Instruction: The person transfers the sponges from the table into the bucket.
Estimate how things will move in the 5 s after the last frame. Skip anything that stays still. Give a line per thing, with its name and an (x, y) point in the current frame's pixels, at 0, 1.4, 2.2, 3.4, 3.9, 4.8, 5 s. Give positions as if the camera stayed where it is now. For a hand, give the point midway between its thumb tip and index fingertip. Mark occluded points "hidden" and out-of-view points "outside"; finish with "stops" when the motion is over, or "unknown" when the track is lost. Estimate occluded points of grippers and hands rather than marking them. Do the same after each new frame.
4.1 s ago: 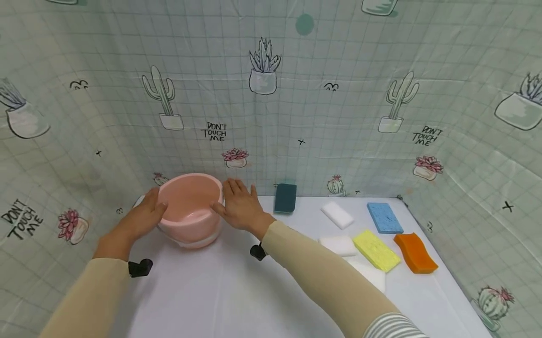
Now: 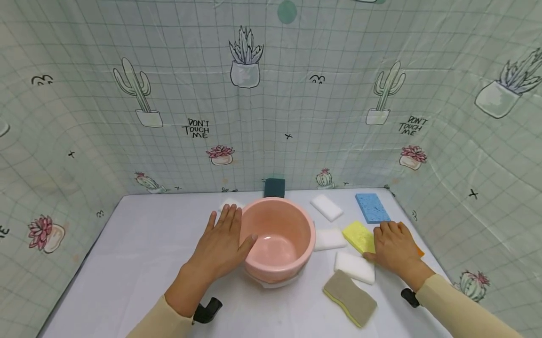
yellow sponge: (361, 238) (346, 211) (296, 202) (269, 231) (271, 253) stops
right hand: (373, 246) (361, 212) (313, 202) (281, 229) (283, 225) (353, 194) (368, 200)

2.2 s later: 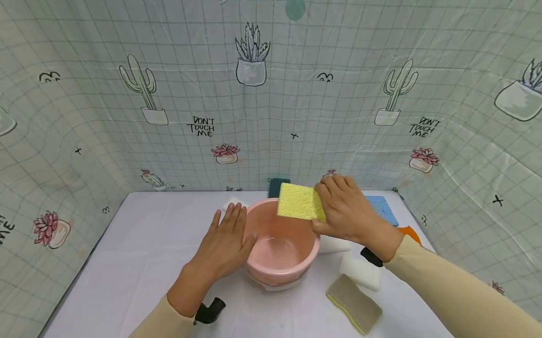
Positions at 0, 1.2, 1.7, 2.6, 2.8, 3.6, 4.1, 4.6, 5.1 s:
yellow sponge: (302, 203) (273, 232) (275, 254) stops
blue sponge: (383, 209) (383, 209) (383, 209) (383, 209) (383, 209) (362, 204) (364, 204) (361, 194) (345, 187)
right hand: (319, 204) (286, 230) (288, 226) (360, 196) (376, 203) (381, 217) (380, 216) (378, 205) (363, 192)

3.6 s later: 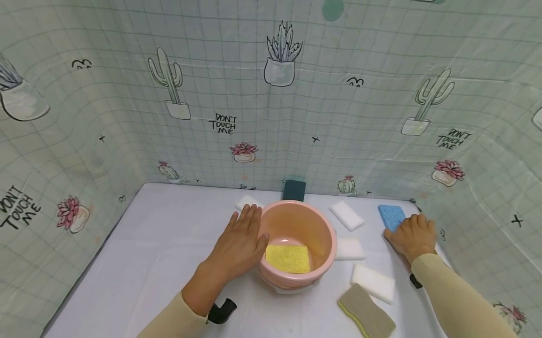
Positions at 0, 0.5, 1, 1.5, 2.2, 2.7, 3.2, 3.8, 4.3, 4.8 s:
blue sponge: (393, 218) (392, 217) (387, 206) (369, 196) (341, 191) (313, 206) (297, 234) (291, 256) stops
right hand: (398, 229) (397, 229) (396, 217) (382, 202) (354, 193) (329, 209) (314, 235) (316, 228) (333, 225) (371, 239)

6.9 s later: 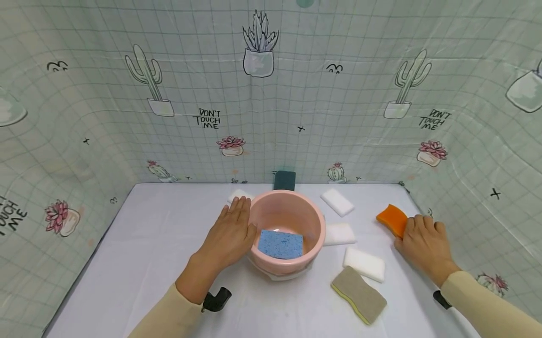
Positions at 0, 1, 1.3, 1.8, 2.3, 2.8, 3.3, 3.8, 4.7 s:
orange sponge: (395, 222) (332, 179) (310, 184) (281, 214) (278, 225) (281, 241) stops
gray and yellow sponge: (359, 295) (359, 295) (359, 295) (359, 295) (359, 295) (359, 295) (359, 295) (359, 295) (350, 271)
white sponge: (364, 264) (364, 264) (364, 264) (364, 264) (364, 264) (364, 264) (364, 264) (364, 264) (361, 252)
right hand: (405, 233) (348, 184) (323, 188) (294, 216) (290, 223) (294, 216) (330, 223) (355, 280) (364, 276)

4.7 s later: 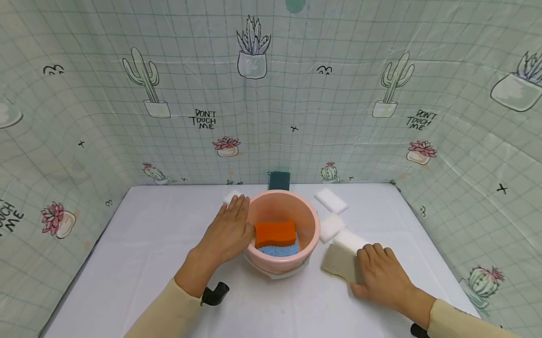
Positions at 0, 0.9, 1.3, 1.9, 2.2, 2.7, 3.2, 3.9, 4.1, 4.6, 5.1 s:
gray and yellow sponge: (344, 265) (339, 221) (338, 203) (294, 200) (281, 210) (277, 216) (274, 221) stops
white sponge: (352, 241) (352, 230) (352, 225) (352, 225) (352, 225) (352, 225) (352, 225) (352, 225) (352, 225) (351, 225) (354, 213)
right hand: (358, 271) (352, 223) (352, 207) (308, 204) (294, 213) (287, 218) (291, 209) (353, 210) (358, 224) (362, 228) (366, 217)

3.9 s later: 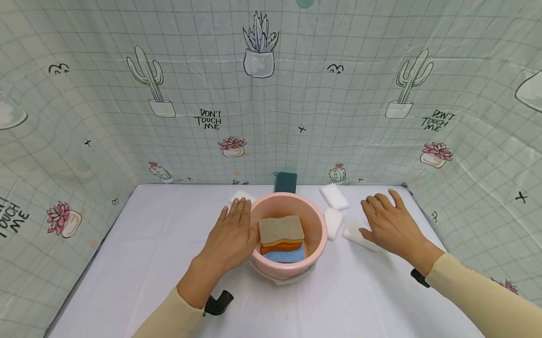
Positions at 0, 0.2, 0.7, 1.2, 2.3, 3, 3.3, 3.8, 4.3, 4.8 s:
white sponge: (360, 235) (360, 235) (360, 234) (363, 221) (351, 199) (333, 189) (310, 195) (284, 215) (281, 223) (281, 224)
right hand: (362, 215) (367, 229) (372, 233) (375, 222) (366, 201) (349, 190) (324, 196) (298, 213) (295, 216) (309, 202)

